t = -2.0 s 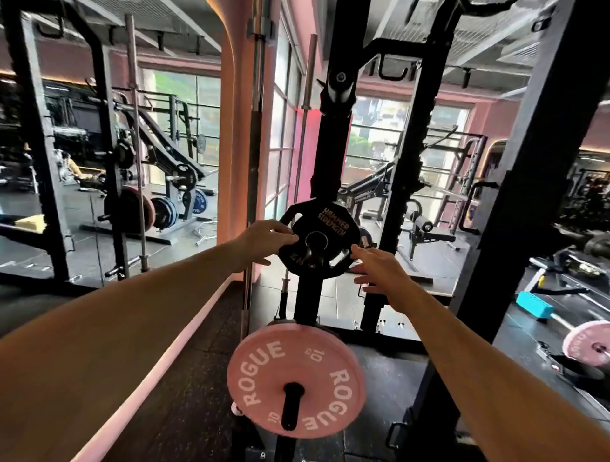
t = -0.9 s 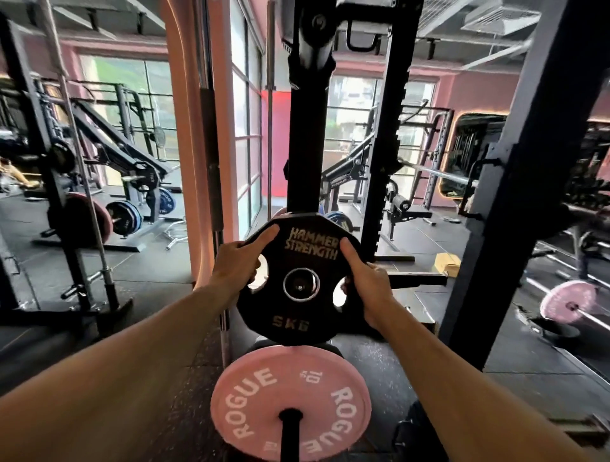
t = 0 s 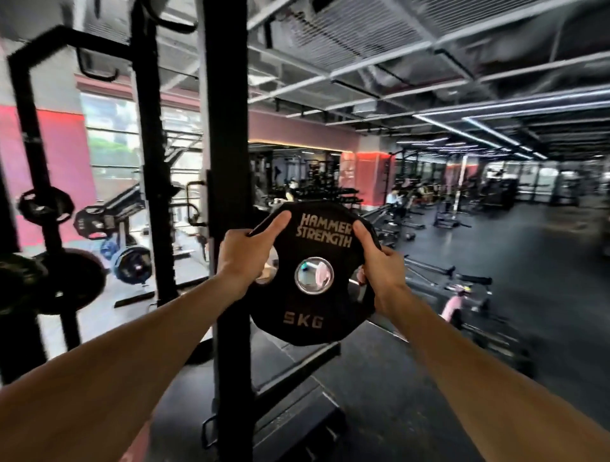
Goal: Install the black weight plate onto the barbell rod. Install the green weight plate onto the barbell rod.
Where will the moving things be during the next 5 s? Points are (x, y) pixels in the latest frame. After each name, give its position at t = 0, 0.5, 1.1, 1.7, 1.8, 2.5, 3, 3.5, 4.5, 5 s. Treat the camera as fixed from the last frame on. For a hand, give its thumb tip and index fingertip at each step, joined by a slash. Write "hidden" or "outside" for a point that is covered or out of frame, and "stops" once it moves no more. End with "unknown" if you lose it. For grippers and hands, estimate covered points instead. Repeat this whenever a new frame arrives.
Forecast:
black 5 kg weight plate: (314, 274) (375, 250) (373, 245) (339, 238) (336, 237) (282, 220) (277, 216) stops
left hand: (289, 214)/(269, 255) (359, 202)/(343, 231) (371, 205)/(354, 229) (336, 231)/(332, 200) (334, 232)/(330, 195) (274, 217)/(268, 187) (270, 213)/(259, 199) (264, 255)/(258, 251) outside outside
right hand: (351, 224)/(358, 263) (410, 211)/(408, 238) (398, 209)/(387, 230) (373, 208)/(368, 214) (370, 209)/(366, 213) (317, 203)/(313, 207) (315, 206)/(313, 207) (316, 220)/(308, 217) (64, 349)/(65, 341) (21, 283)/(35, 260)

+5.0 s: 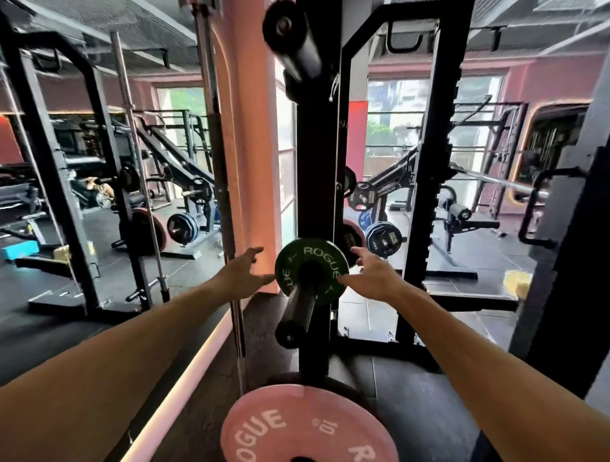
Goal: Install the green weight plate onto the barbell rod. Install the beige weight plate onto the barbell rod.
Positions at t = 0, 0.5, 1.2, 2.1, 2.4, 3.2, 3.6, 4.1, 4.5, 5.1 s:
green weight plate: (311, 271) (308, 284) outside hidden hidden outside outside outside outside outside
left hand: (273, 278)/(262, 249) (283, 272)/(276, 270) outside unknown
right hand: (337, 280)/(347, 252) (323, 279)/(337, 269) outside unknown

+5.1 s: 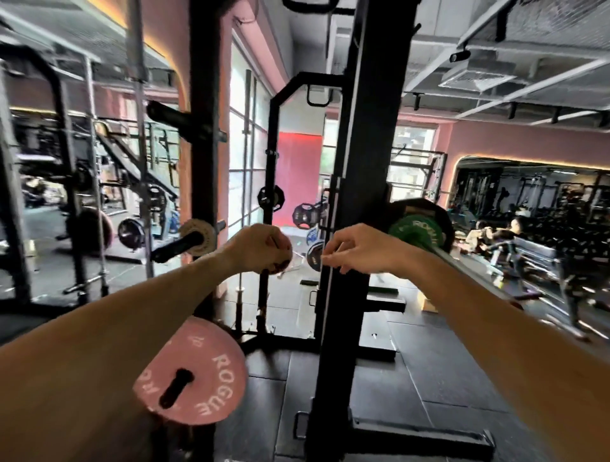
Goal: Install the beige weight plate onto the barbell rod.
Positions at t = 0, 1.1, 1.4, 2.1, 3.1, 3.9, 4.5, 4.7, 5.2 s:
beige weight plate: (197, 237) (197, 237) (197, 237) (179, 249) (315, 315) (510, 315) (458, 270) (439, 256) (417, 238)
left hand: (281, 256)/(276, 255) (133, 246)/(132, 244) (174, 233)/(177, 224) (168, 240)/(167, 239) (305, 293)/(301, 289) (491, 300)/(470, 289) (446, 262)/(427, 255) (429, 250)/(416, 245) (408, 238)/(401, 231)
right hand: (317, 261)/(320, 261) (178, 260)/(180, 260) (205, 241)/(213, 235) (188, 243)/(196, 240) (341, 309)/(354, 306) (537, 306)/(538, 290) (477, 265)/(479, 256) (457, 253)/(458, 245) (434, 234)/(434, 228)

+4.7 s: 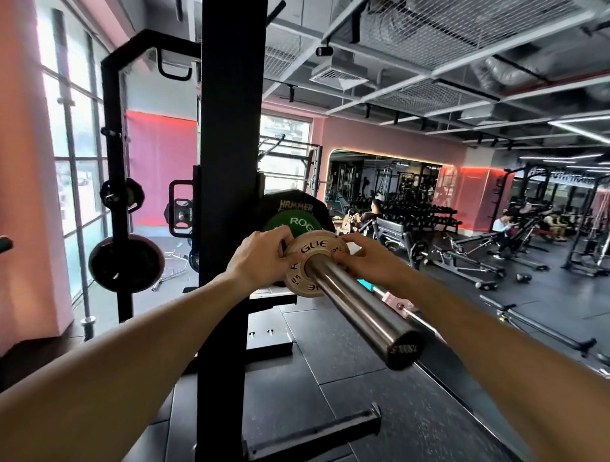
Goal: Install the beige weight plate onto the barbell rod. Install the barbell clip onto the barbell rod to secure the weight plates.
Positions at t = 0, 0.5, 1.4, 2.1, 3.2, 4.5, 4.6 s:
beige weight plate: (315, 263) (293, 242) stops
left hand: (303, 256)/(288, 250) (280, 239)/(272, 232) (78, 295)/(63, 291) outside outside outside outside
right hand: (336, 255)/(335, 244) (309, 232)/(309, 223) (134, 283)/(146, 283) outside outside outside outside

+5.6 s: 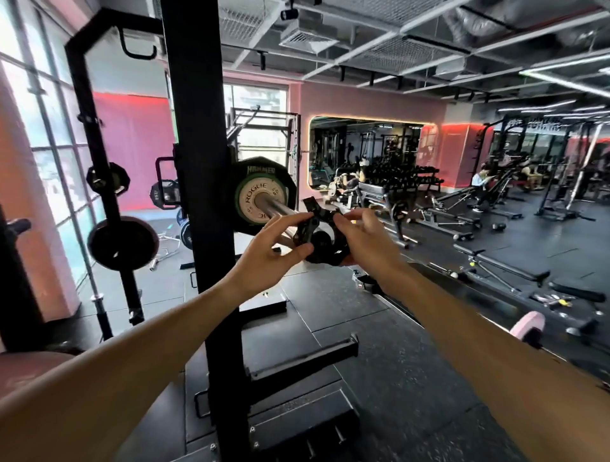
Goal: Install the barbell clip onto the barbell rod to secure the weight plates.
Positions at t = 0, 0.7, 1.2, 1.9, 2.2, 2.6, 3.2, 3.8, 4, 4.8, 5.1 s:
black barbell clip: (322, 235) (302, 228) (277, 207) (265, 191) (265, 190) (268, 191) (266, 193) (262, 188) (266, 191) (273, 202) (273, 202)
left hand: (308, 247)/(311, 215) (283, 237)/(286, 214) (263, 207)/(263, 198) (259, 194)/(257, 193) (258, 196)/(257, 195) (256, 197)/(256, 195) (257, 197)/(252, 190) (257, 202)/(233, 175) (258, 203)/(234, 176) (323, 300)/(323, 292) (402, 307)/(403, 303)
right hand: (333, 213)/(340, 221) (325, 201)/(312, 215) (309, 183)/(292, 201) (272, 175)/(278, 200) (272, 176)/(277, 196) (276, 180)/(273, 200) (283, 193)/(280, 197) (272, 192)/(274, 182) (275, 193)/(277, 187) (386, 289)/(386, 288) (476, 308)/(480, 305)

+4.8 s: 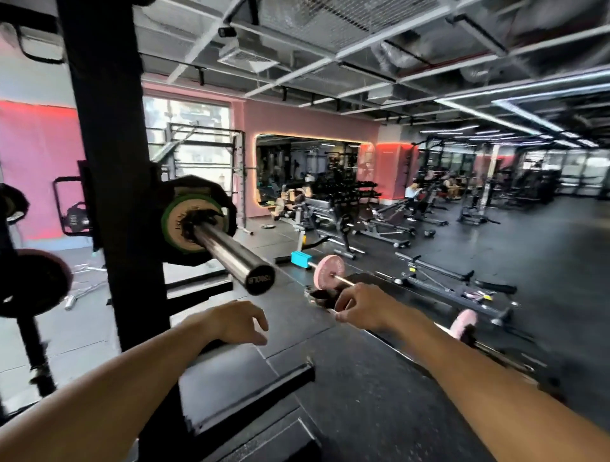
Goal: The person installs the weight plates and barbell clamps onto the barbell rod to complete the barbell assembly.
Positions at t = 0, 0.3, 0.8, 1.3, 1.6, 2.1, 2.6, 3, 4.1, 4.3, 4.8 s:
left hand: (267, 340)/(267, 329) (355, 337)/(356, 331) (429, 331)/(425, 323) (426, 277)/(422, 273) (386, 263)/(381, 260) (348, 231)/(345, 231) (318, 209)/(313, 209) (290, 207)/(287, 208) (237, 193)/(235, 193) (224, 194)/(222, 194) (191, 190)/(188, 190)
right hand: (336, 318)/(336, 317) (428, 330)/(430, 325) (495, 359)/(493, 359) (473, 287)/(472, 285) (421, 269)/(420, 267) (370, 231)/(368, 230) (337, 211)/(336, 211) (305, 206)/(303, 205) (246, 191)/(244, 191) (233, 193)/(232, 194) (199, 189)/(198, 188)

